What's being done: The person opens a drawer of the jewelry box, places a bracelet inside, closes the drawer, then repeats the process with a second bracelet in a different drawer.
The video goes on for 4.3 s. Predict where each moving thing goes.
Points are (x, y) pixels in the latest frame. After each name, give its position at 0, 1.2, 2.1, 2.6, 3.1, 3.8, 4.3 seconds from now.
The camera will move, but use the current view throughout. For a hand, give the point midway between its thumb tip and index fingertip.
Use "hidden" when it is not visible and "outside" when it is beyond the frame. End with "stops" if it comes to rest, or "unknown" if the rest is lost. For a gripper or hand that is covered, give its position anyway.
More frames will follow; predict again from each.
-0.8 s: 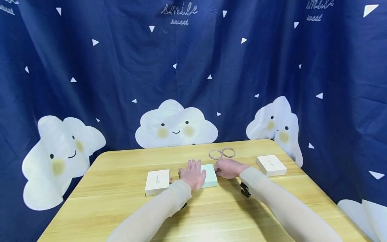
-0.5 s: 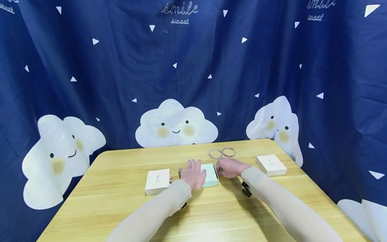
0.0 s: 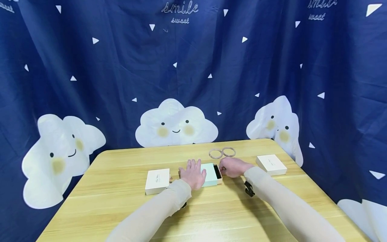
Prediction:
right hand: (223, 174) (235, 173) (232, 165) (225, 158) (216, 154) (213, 155) (211, 155)

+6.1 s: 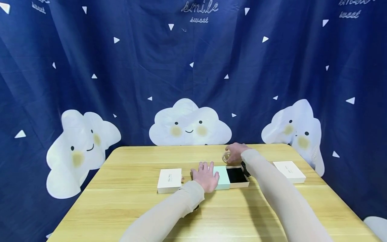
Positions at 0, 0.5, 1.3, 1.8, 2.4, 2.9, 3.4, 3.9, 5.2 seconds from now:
pale pink bangle bracelet: (228, 157) (230, 158) (233, 160) (235, 164) (236, 171) (235, 174) stops
right hand: (226, 157) (228, 156) (231, 159) (232, 164) (234, 169) (233, 173) (233, 174) (232, 175) (242, 176)

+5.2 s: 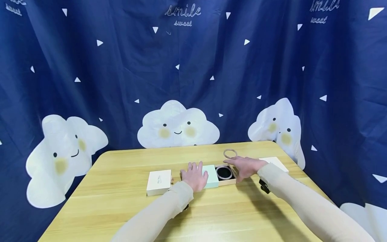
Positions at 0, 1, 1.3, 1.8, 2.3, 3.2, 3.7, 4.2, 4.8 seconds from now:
right hand: (230, 174) (229, 173) (226, 173) (224, 173) (224, 174) (221, 174) stops

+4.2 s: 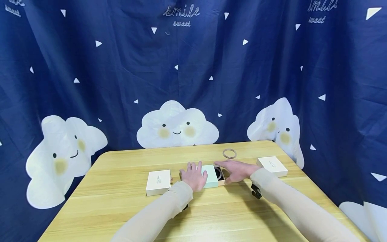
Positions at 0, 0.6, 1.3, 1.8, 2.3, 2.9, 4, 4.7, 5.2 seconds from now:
right hand: (218, 174) (217, 174) (216, 174) (214, 174) (213, 174) (213, 175) (213, 169) (211, 167) (209, 171)

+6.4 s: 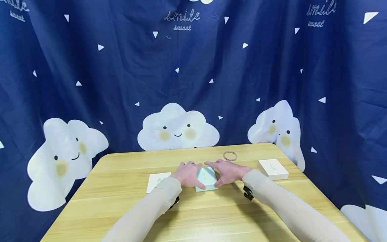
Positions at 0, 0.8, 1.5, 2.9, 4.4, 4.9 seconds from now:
mint green jewelry box: (206, 179) (196, 179) (192, 180) (187, 181) stops
left hand: (203, 177) (194, 177) (190, 178) (186, 179) (188, 171) (188, 170)
right hand: (208, 176) (199, 176) (194, 176) (189, 179) stops

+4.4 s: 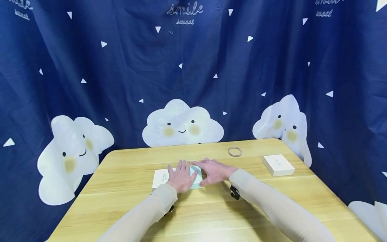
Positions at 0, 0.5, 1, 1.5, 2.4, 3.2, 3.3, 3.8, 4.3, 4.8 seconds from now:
right hand: (194, 175) (192, 175) (192, 175) (194, 175) (216, 169) (236, 165) (239, 165) (250, 164) (259, 163) (267, 165)

